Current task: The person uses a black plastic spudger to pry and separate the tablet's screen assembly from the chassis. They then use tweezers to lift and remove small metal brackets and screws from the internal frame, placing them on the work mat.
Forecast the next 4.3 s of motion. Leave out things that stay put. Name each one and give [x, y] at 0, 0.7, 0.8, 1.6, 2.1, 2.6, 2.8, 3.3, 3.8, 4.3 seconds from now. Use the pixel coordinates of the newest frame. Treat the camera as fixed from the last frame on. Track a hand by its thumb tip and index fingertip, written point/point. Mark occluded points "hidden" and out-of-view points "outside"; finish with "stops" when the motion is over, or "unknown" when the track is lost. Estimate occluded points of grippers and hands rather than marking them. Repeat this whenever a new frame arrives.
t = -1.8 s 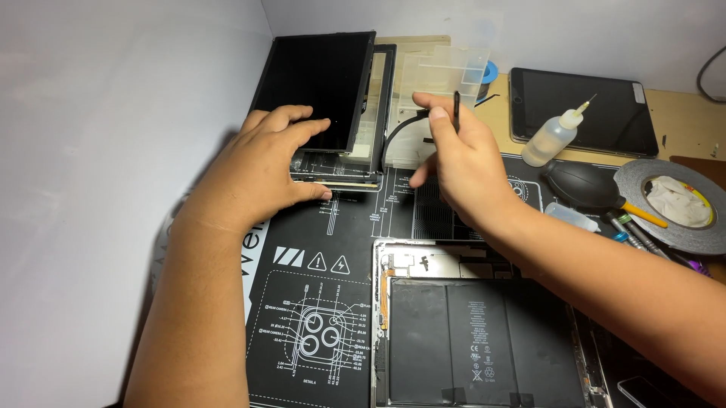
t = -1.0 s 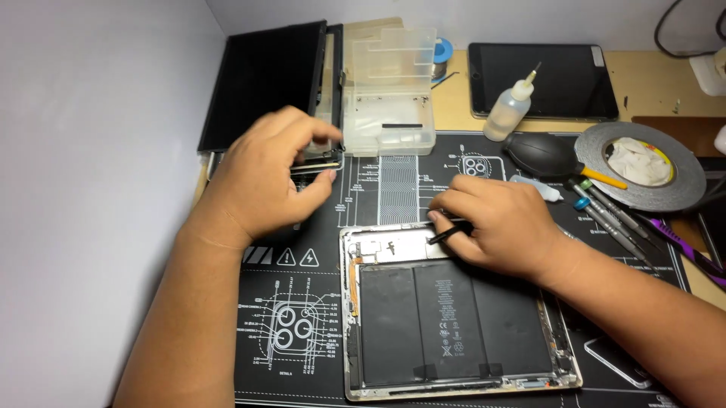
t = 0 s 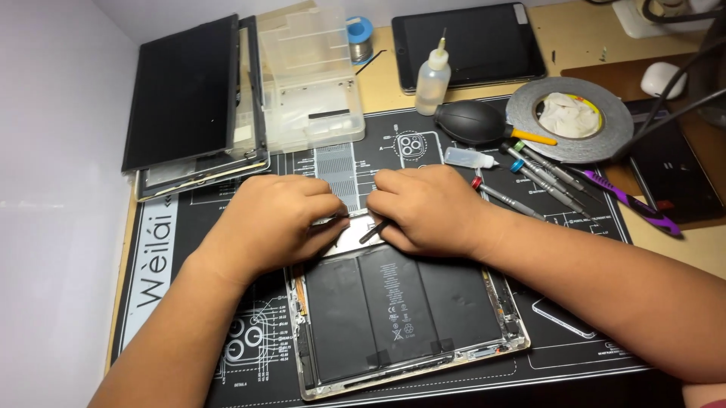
black tweezers: [373, 232] [370, 231] [370, 231] [455, 170] [464, 168] [472, 146] [465, 159] [464, 157] [461, 160] [459, 165]
left hand: [340, 221]/[324, 220] [337, 216]/[325, 215] [339, 224]/[329, 218] [325, 221]/[319, 221] [316, 219]/[318, 217] [312, 222]/[314, 221] [311, 224]/[315, 223] [314, 230]/[316, 225] [317, 225]/[312, 230] [320, 222]/[313, 225]
right hand: [375, 214]/[388, 213] [380, 215]/[378, 211] [378, 215]/[378, 211] [480, 145]/[431, 151] [505, 126]/[445, 145] [510, 105]/[450, 123] [505, 118]/[445, 136] [495, 116]/[439, 136] [491, 121]/[439, 138] [484, 127]/[437, 141]

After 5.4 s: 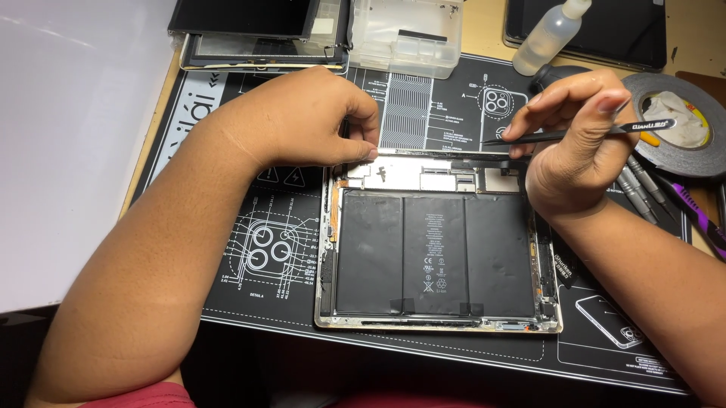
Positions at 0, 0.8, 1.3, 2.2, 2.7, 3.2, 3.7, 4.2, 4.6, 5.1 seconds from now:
black tweezers: [564, 135] [558, 136] [622, 78] hidden hidden hidden hidden hidden hidden hidden
small glue bottle: hidden hidden hidden [552, 135] [552, 135] [547, 139] [538, 128] [541, 131] [539, 105] [470, 78]
left hand: [369, 153]/[361, 154] [369, 155]/[359, 156] [371, 154]/[360, 158] [373, 150]/[394, 146] stops
right hand: [619, 97]/[542, 105] [607, 94]/[535, 108] [619, 90]/[569, 74] [599, 198]/[628, 204] [637, 188]/[623, 202] [594, 151]/[592, 153] [550, 147]/[564, 140] [563, 149]/[578, 148] [573, 115]/[569, 115] [504, 64]/[483, 57]

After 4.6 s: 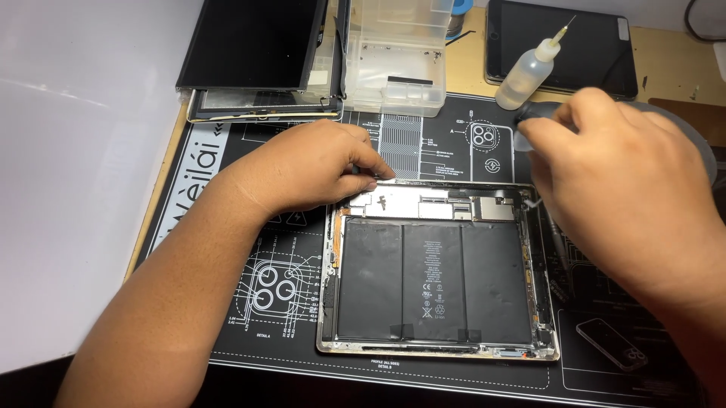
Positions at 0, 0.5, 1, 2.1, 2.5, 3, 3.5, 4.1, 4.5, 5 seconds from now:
red-capped precision screwdriver: [566, 211] [566, 211] [566, 211] [551, 221] [517, 149] [511, 160] [512, 150] [487, 158] [480, 162] [477, 164]
small glue bottle: [523, 141] [457, 116] [457, 100] [463, 97] stops
right hand: [555, 149]/[551, 149] [488, 103]/[468, 97] [457, 118]/[433, 43] [544, 220]/[580, 242] [510, 170]/[525, 182] [488, 179]/[589, 115] [498, 164]/[552, 115] [477, 172]/[510, 121] [472, 176]/[501, 127] [473, 169]/[491, 131]

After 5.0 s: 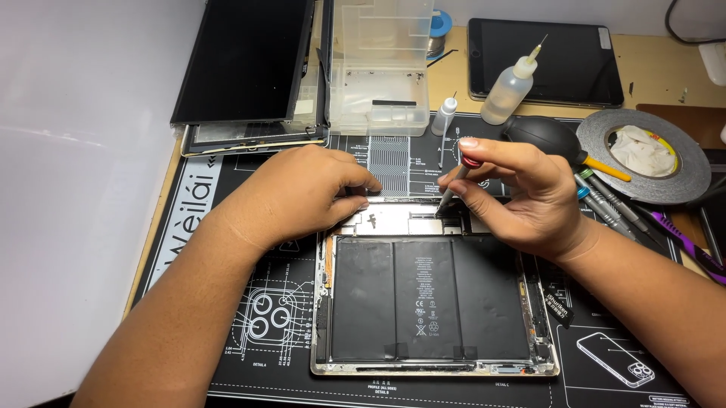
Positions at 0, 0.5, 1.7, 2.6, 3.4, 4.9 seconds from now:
red-capped precision screwdriver: [456, 185] [454, 182] [457, 185] [458, 181] [469, 176] [465, 197]
left hand: [363, 204]/[377, 190] [366, 203]/[376, 196] [365, 203]/[376, 196] [366, 202]/[376, 191] [370, 201]/[371, 192] [381, 204]/[367, 207]
right hand: [457, 187]/[470, 150] [456, 194]/[467, 147] [463, 197]/[475, 154] [449, 195]/[472, 151] [466, 192]/[493, 140] [460, 210]/[490, 174]

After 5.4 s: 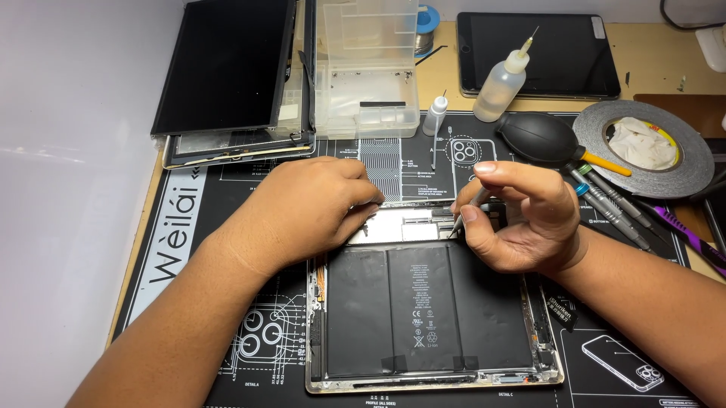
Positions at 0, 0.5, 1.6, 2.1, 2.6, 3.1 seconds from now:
right hand: [469, 207]/[488, 174] [464, 199]/[484, 170] [444, 203]/[465, 167] [453, 211]/[472, 177] [466, 212]/[483, 180] [449, 227]/[482, 177]

